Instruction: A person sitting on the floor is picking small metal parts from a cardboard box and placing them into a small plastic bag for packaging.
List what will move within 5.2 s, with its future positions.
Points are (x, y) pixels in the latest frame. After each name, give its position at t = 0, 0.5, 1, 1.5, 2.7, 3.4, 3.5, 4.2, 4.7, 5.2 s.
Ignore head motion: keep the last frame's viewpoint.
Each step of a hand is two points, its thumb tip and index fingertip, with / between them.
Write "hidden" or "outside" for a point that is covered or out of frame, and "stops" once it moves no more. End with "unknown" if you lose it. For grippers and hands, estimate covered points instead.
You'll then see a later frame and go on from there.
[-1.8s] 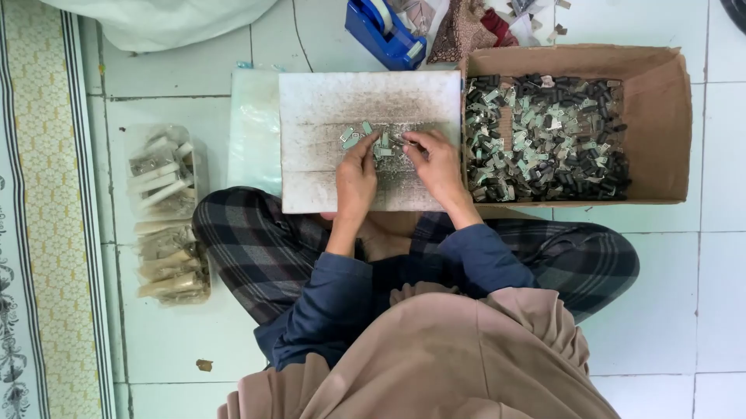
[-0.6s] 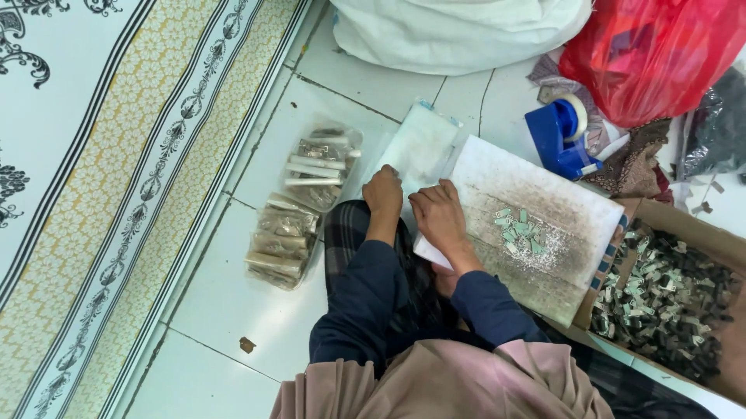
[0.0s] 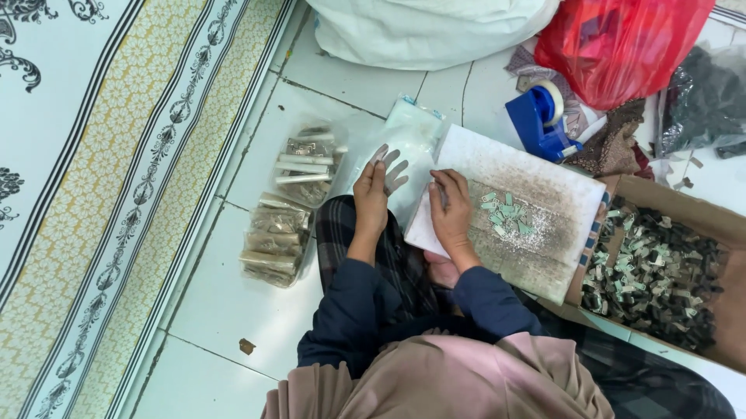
small clear plastic bag: (382, 166) (454, 203) (490, 244) (527, 240) (560, 203) (561, 198) (573, 199) (553, 211) stops
left hand: (385, 160)/(387, 145) (412, 193)/(404, 177) (488, 252)/(482, 228) (487, 225)/(507, 209) (524, 192)/(540, 193) (521, 186)/(537, 174) (520, 186)/(537, 173) (511, 193)/(525, 183) (507, 193)/(522, 179) (522, 199)/(533, 190)
right hand: (430, 185)/(428, 174) (472, 215)/(469, 212) (465, 255)/(476, 258) (525, 220)/(538, 213) (547, 209)/(557, 198) (537, 212)/(547, 202) (529, 216)/(536, 207) (542, 195)/(545, 187) (516, 204)/(518, 198) (552, 200)/(551, 192)

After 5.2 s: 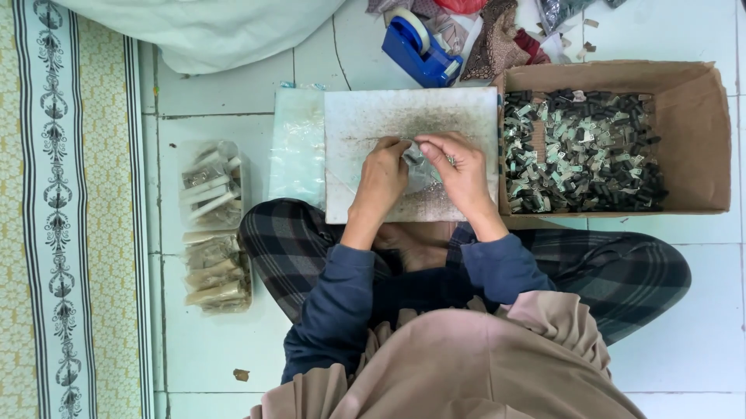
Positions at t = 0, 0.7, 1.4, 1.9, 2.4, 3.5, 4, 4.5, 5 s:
small clear plastic bag: (414, 166) (394, 163) (400, 164) (402, 165) (394, 160) (408, 153) (413, 156) (402, 151) (385, 151)
left hand: (399, 157)/(410, 143) (381, 154)/(390, 134) (388, 157)/(396, 137) (386, 158)/(398, 132) (376, 158)/(384, 132) (397, 157)/(405, 129) (403, 162)/(409, 139) (393, 160)/(400, 134) (416, 156)/(423, 132)
right hand: (423, 147)/(419, 140) (435, 147)/(437, 141) (425, 142)/(423, 134) (433, 161)/(436, 155) (432, 150)/(435, 139) (439, 159)/(438, 143) (438, 139)/(437, 130) (440, 155)/(446, 147) (441, 136)/(441, 123)

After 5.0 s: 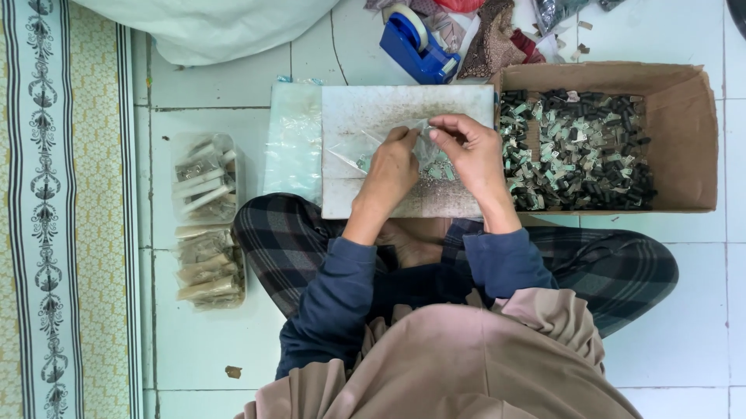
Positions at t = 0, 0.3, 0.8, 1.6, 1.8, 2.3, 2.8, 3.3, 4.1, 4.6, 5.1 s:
small clear plastic bag: (379, 149) (372, 146) (391, 143) (346, 170) (362, 179) (380, 158) (407, 155) (419, 152) (407, 152) (378, 153) (373, 151)
left hand: (410, 155)/(416, 130) (354, 153)/(358, 117) (404, 160)/(412, 135) (324, 188)/(331, 145) (337, 195)/(347, 149) (414, 163)/(425, 142) (390, 157)/(402, 127) (404, 156)/(417, 122) (389, 153)/(401, 120) (418, 158)/(424, 136) (409, 159)/(419, 128)
right hand: (434, 134)/(434, 121) (414, 157)/(414, 149) (444, 154)/(448, 150) (419, 169)/(419, 162) (426, 169)/(427, 165) (435, 159)/(440, 151) (441, 176)/(442, 162) (470, 156)/(479, 149) (442, 165)/(444, 154) (436, 153)/(444, 131) (442, 156)/(447, 150)

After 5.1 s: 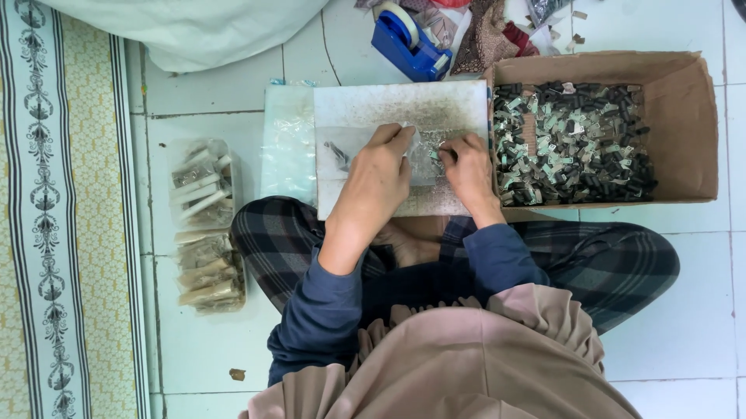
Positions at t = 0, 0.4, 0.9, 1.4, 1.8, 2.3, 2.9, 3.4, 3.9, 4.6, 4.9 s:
small clear plastic bag: (367, 151) (379, 148) (404, 138) (395, 161) (416, 150) (392, 155) (436, 142) (396, 144) (429, 152) (419, 139) (434, 140)
bunch of small metal parts: (436, 157) (436, 157) (436, 157) (436, 157) (375, 154) (382, 143) (382, 142) (382, 142) hidden hidden hidden
left hand: (403, 158)/(413, 127) (419, 159)/(428, 134) (410, 158)/(416, 133) (363, 165)/(375, 123) (424, 153)/(434, 130) (360, 156)/(371, 115) (422, 141)/(433, 115) (368, 146)/(374, 104) (411, 149)/(420, 120) (393, 136)/(404, 99) (410, 140)/(421, 100)
right hand: (441, 155)/(445, 149) (439, 157)/(440, 145) (457, 136)/(456, 127) (455, 151)/(453, 143) (457, 143)/(459, 134) (437, 160)/(440, 152) (452, 139)/(454, 127) (437, 169)/(442, 164) (468, 144)/(464, 142) (453, 170)/(460, 161) (454, 166)/(460, 154)

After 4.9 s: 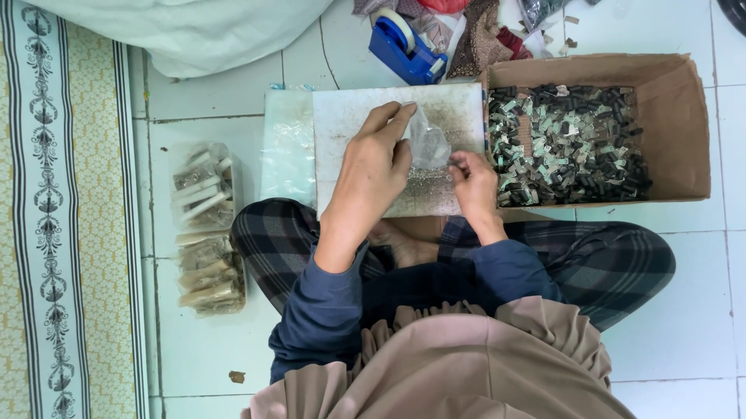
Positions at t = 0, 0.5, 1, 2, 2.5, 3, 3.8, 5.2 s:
small clear plastic bag: (425, 142) (432, 141) (418, 134) (410, 118) (422, 114) (405, 114) (410, 82) (418, 188)
bunch of small metal parts: hidden hidden hidden hidden hidden hidden (408, 126) (405, 146)
left hand: (402, 143)/(412, 104) (408, 140)/(418, 105) (397, 135)/(403, 100) (390, 126)/(393, 86) (399, 119)/(402, 81) (385, 114)/(383, 72) (334, 148)/(319, 125) (422, 177)/(422, 157)
right hand: (448, 170)/(454, 158) (456, 116)/(458, 105) (446, 157)/(451, 147) (440, 152)/(442, 139) (473, 122)/(478, 116) (395, 138)/(415, 99) (416, 95)/(417, 89) (432, 208)/(431, 205)

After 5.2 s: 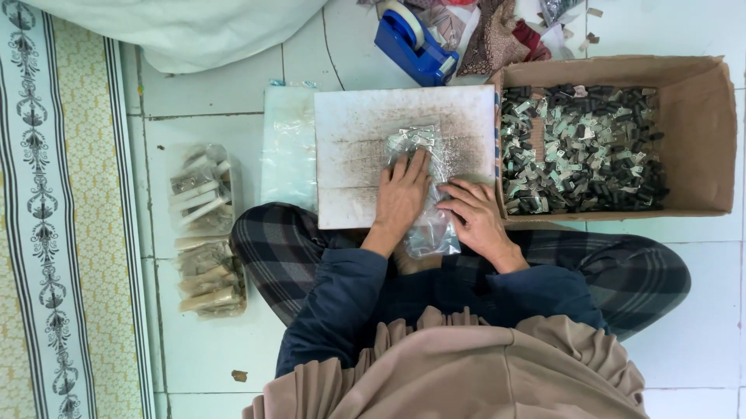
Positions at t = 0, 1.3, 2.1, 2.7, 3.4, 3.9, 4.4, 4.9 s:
small clear plastic bag: (424, 186) (413, 159) (412, 160) (411, 155) (410, 160) (410, 154) (412, 159) (416, 159)
left hand: (430, 174)/(430, 153) (397, 190)/(380, 158) (395, 192)/(399, 168) (441, 221)/(429, 184) stops
right hand: (439, 209)/(437, 206) (442, 180)/(449, 160) (441, 169)/(442, 149) (388, 164)/(398, 157) (396, 157)/(391, 139) (420, 158)/(405, 161) (404, 141)/(413, 138) (437, 142)/(441, 127)

